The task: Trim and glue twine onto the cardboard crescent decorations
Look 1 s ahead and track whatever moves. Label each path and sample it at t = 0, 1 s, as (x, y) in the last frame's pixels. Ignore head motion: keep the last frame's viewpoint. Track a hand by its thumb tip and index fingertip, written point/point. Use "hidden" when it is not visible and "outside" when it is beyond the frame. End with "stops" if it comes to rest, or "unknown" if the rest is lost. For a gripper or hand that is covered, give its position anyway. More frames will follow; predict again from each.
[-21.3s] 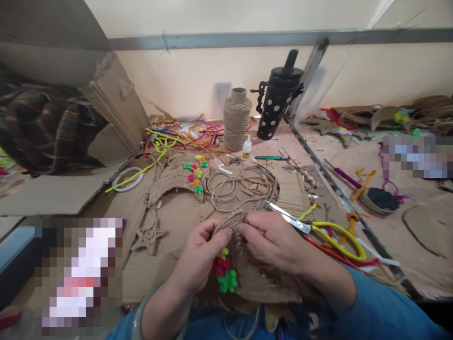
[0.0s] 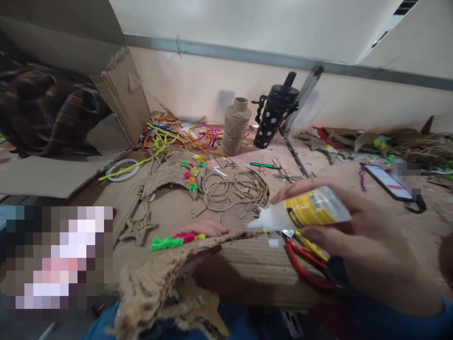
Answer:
small glue bottle with yellow label: (304, 211) (284, 211)
right hand: (293, 226)/(286, 199) (285, 214)/(278, 205)

